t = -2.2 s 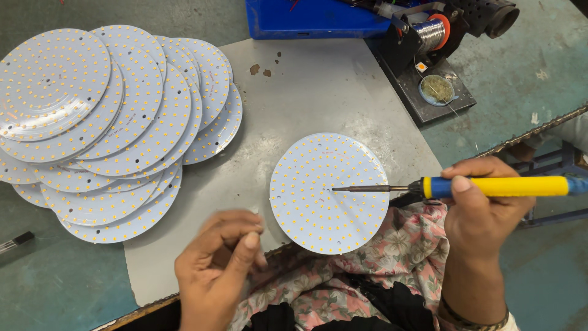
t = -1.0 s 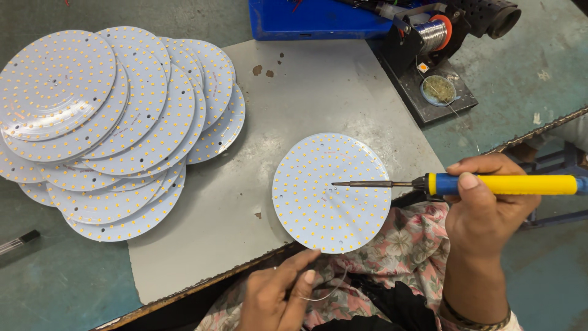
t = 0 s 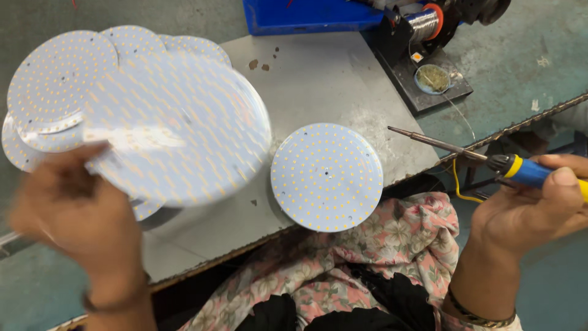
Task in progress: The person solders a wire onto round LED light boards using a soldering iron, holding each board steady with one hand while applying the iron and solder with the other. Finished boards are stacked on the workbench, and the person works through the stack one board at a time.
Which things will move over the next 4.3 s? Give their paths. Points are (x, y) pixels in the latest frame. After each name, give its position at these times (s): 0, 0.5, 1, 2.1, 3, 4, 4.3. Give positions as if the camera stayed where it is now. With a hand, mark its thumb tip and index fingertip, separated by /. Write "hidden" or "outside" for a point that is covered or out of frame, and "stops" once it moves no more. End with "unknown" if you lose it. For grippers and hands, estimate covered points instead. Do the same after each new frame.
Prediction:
yellow and blue soldering iron: (533, 173) (537, 202) (408, 212) (388, 187) (467, 147) (438, 142) (436, 140)
piece of solder wire: (195, 198) (46, 125) hidden hidden (297, 214) (308, 198) (308, 198)
round LED board: (179, 127) (116, 83) stops
left hand: (114, 169)/(99, 158) (74, 150)/(33, 120) (354, 254)/(351, 249) (221, 259)/(217, 262) (265, 215)/(260, 212) (274, 225)/(269, 222) (273, 225)/(268, 222)
right hand: (562, 178)/(551, 172) (558, 209)/(551, 196) (387, 266)/(413, 223) (368, 209)/(381, 197) (474, 152)/(465, 134) (433, 131)/(429, 135) (431, 129)/(427, 133)

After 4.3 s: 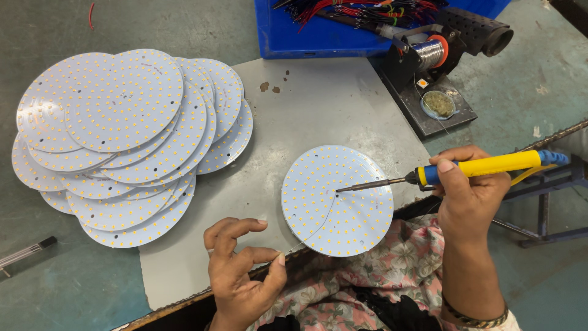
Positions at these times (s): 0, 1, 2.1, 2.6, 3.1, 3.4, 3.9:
yellow and blue soldering iron: (450, 172) (450, 174) (457, 180) (457, 181) (468, 186) (466, 190) (462, 190)
right hand: (445, 161)/(440, 164) (444, 163)/(437, 167) (447, 170)/(442, 174) (445, 171)/(441, 174) (464, 175)/(457, 177) (461, 182)/(454, 184) (453, 180)/(449, 182)

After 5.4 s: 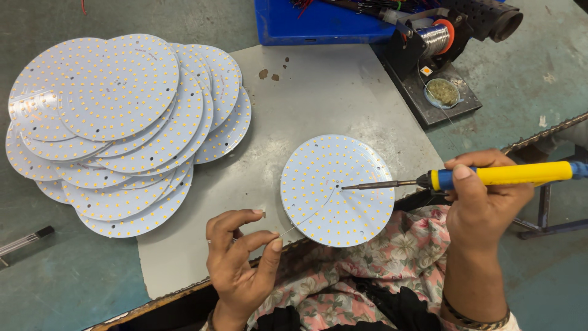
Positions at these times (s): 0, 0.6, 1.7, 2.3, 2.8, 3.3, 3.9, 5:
yellow and blue soldering iron: (467, 177) (484, 184) outside (535, 207) (481, 177) (461, 163) (459, 163) (458, 168)
piece of solder wire: (314, 212) (308, 212) hidden hidden (340, 214) (331, 206) stops
round LED board: (337, 189) (337, 189) (86, 91) (84, 121) stops
left hand: (282, 239)/(274, 237) (277, 238)/(269, 233) (10, 218)/(46, 202) (232, 186)/(232, 198) (312, 250)/(307, 246) (309, 239)/(302, 235) (311, 236)/(303, 233) (307, 238)/(300, 237)
right hand: (461, 167)/(456, 171) (484, 176)/(477, 176) outside/(585, 218) (554, 201)/(533, 192) (481, 168)/(474, 169) (451, 153)/(447, 157) (448, 153)/(442, 158) (444, 159)/(441, 161)

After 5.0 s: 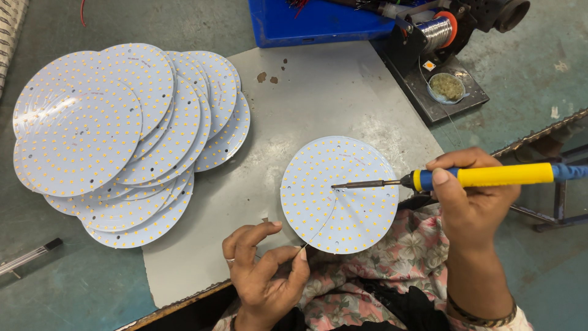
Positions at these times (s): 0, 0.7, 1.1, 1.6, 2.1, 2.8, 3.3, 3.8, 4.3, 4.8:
yellow and blue soldering iron: (456, 178) (459, 182) (463, 187) (459, 182) (467, 180) (470, 184) (470, 183) (469, 183) (473, 187) (482, 189)
piece of solder wire: (325, 222) (326, 218) (327, 219) (325, 220) (328, 221) (332, 219) (331, 217) (332, 214) (318, 232) (353, 267)
left hand: (303, 253)/(295, 253) (306, 251)/(298, 248) (306, 251)/(298, 250) (306, 251)/(298, 250) (308, 252)/(301, 251) (312, 247)/(306, 245) (312, 244)/(305, 241) (315, 240)/(307, 237) (287, 258)/(282, 251) (315, 277)/(318, 275)
right hand: (440, 170)/(438, 170) (442, 174)/(441, 175) (447, 177)/(446, 179) (443, 171)/(441, 173) (453, 171)/(451, 173) (462, 174)/(457, 177) (461, 173)/(456, 177) (459, 173)/(456, 176) (461, 177)/(457, 180) (476, 179)/(469, 181)

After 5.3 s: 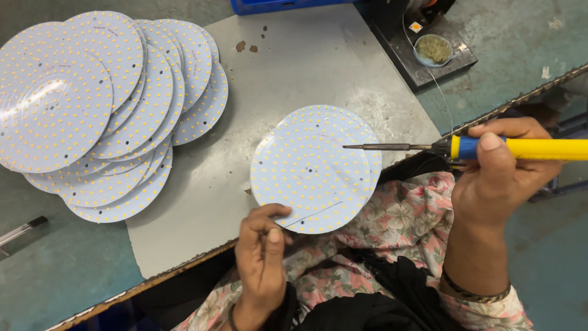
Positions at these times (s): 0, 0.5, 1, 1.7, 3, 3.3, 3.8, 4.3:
yellow and blue soldering iron: (487, 148) (564, 180) (555, 169) (548, 176) (445, 128) (443, 125) (440, 125) (438, 127)
piece of solder wire: (312, 215) hidden hidden hidden (305, 164) (306, 163) stops
round LED board: (311, 176) (162, 117) (103, 79) stops
round LED board: (331, 154) (331, 154) (331, 154) (333, 167) (316, 147) stops
left hand: (273, 232)/(277, 228) (117, 208)/(120, 210) (228, 199)/(229, 200) (267, 175)/(265, 181) (293, 186)/(286, 183) (293, 185)/(287, 183) (293, 185)/(287, 184) (295, 183)/(290, 179)
right hand: (492, 139)/(495, 138) (586, 177)/(577, 175) (574, 171)/(553, 166) (563, 177)/(558, 166) (438, 116)/(434, 116) (432, 115)/(430, 115) (427, 114)/(426, 114) (427, 118)/(425, 118)

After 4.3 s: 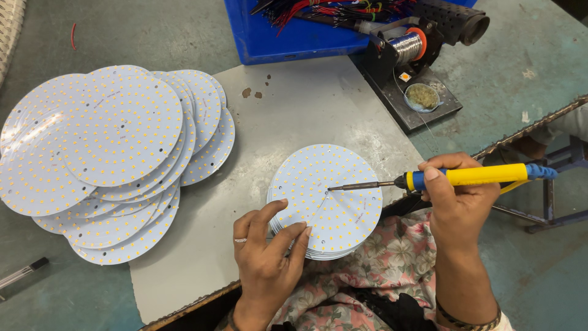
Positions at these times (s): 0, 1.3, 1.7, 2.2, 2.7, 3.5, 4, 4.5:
piece of solder wire: (320, 208) (315, 217) (317, 217) (320, 215) (320, 217) (319, 215) (319, 220) (315, 220)
left hand: (307, 231)/(302, 227) (300, 245)/(295, 244) (301, 244)/(296, 243) (304, 245)/(299, 242) (306, 245)/(301, 242) (309, 237)/(305, 234) (306, 244)/(301, 239) (303, 242)/(294, 240)
right hand: (430, 170)/(428, 168) (434, 165)/(431, 169) (430, 166)/(426, 168) (442, 170)/(438, 172) (433, 172)/(430, 175) stops

